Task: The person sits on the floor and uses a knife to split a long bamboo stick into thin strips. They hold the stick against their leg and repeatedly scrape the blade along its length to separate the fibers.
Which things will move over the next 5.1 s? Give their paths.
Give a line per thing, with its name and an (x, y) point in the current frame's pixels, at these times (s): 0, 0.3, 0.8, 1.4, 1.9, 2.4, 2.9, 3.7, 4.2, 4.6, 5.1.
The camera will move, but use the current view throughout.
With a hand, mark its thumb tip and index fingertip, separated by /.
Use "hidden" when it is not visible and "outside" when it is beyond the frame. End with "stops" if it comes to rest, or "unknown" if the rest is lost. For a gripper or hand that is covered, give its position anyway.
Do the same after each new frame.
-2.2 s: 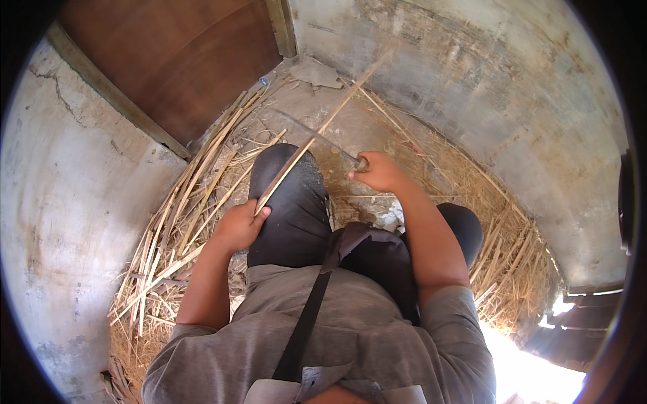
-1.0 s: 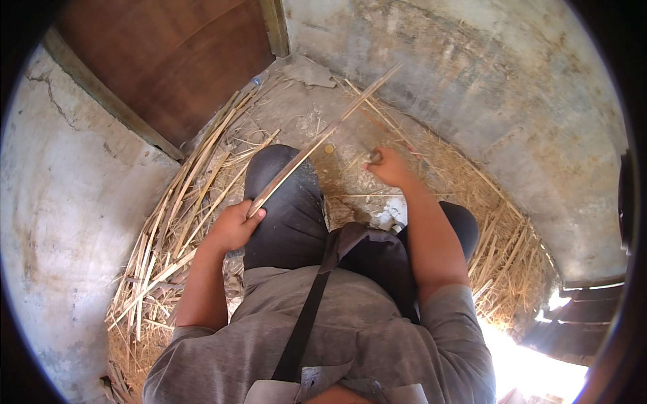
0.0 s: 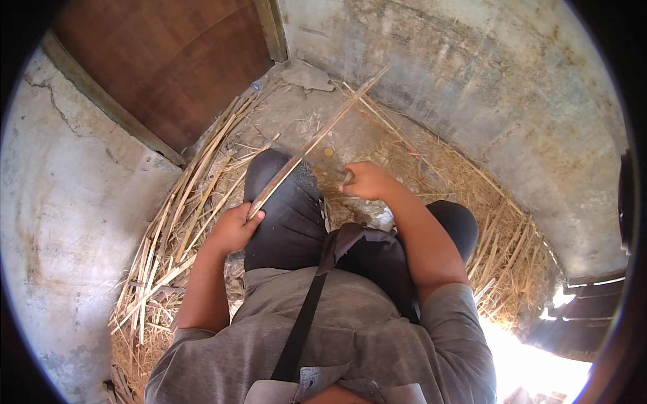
long flat bamboo strip: (283, 174) (283, 174) (283, 173) (284, 175) (282, 177) (282, 176) (284, 184) (304, 158) (294, 153) (304, 154) (294, 175)
long-bladed knife: (315, 165) (325, 154) (293, 182) (302, 168) (357, 134) (356, 130) (309, 138) (367, 88) (345, 87) (338, 117) (343, 118)
left hand: (263, 214)/(251, 221) (263, 214)/(251, 220) (264, 215)/(249, 220) (267, 213)/(254, 216) (266, 213)/(254, 217) (267, 213)/(252, 218) (265, 221)/(249, 222) (261, 202)/(240, 204) (257, 187)/(236, 187) (267, 176)/(257, 173) (251, 212)/(234, 212)
right hand: (341, 190)/(345, 174) (349, 183)/(356, 168) (330, 202)/(332, 182) (333, 192)/(340, 176) (364, 167)/(375, 154) (366, 164)/(378, 151) (336, 171)/(345, 155) (377, 128)/(385, 126) (359, 132)/(364, 126) (365, 149)/(371, 141) (373, 145)/(380, 135)

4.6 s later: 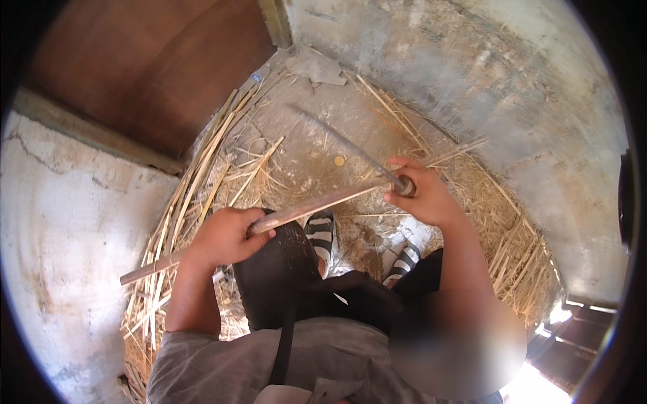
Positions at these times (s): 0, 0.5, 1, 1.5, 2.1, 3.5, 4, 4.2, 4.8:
long flat bamboo strip: (313, 205) (301, 229) (311, 229) (326, 229) (323, 222) (315, 230) (314, 227) (316, 223) (314, 219)
long-bladed knife: (356, 149) (363, 151) (340, 182) (362, 196) (397, 172) (324, 209) (336, 198) (384, 186) (381, 187)
left hand: (269, 235)/(258, 226) (254, 267)/(236, 263) (261, 281)/(246, 281) (269, 281)/(252, 282) (261, 272)/(245, 276) stops
right hand: (387, 199)/(395, 184) (397, 191)/(406, 177) (374, 222)/(384, 207) (379, 227)/(386, 204) (393, 203)/(404, 187) (365, 237)/(372, 208) (370, 235)/(378, 207) (381, 215)/(392, 191) (377, 218)/(387, 195)

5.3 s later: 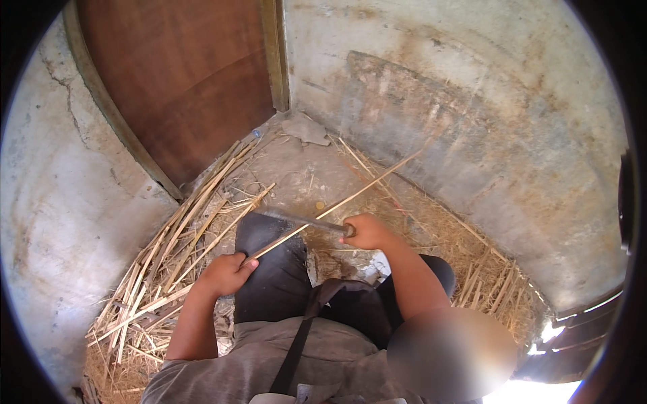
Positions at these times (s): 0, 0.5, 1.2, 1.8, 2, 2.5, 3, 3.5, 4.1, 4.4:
long-bladed knife: (307, 221) (322, 216) (350, 211) (353, 208) (362, 199) (367, 187) (358, 201) (304, 222) (304, 215) (369, 187)
right hand: (340, 244)/(345, 225) (344, 241)/(349, 226) (349, 234)/(356, 222) (350, 232)/(358, 224) (360, 224)/(369, 219) (366, 219)/(374, 216) (356, 225)/(363, 217) (341, 249)/(345, 232) (343, 245)/(348, 232) (368, 217)/(378, 214)

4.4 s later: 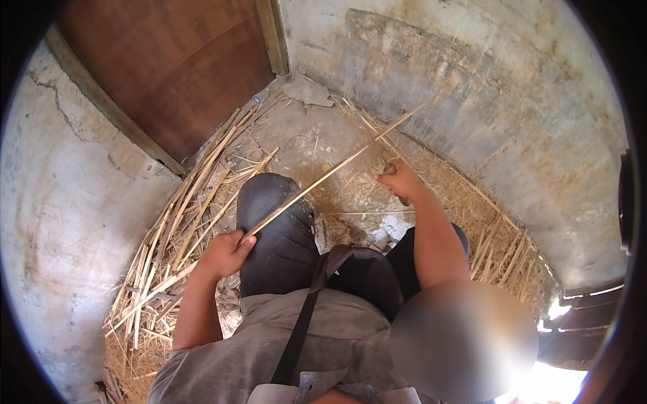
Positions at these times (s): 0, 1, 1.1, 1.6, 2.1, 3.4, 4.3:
long-bladed knife: (374, 146) (326, 173) (314, 177) (364, 163) (347, 160) (358, 169) (346, 163)
right hand: (375, 178)/(385, 175) (353, 206)/(357, 189) (348, 209)/(353, 195) (365, 186)/(376, 175) (361, 191)/(370, 177) stops

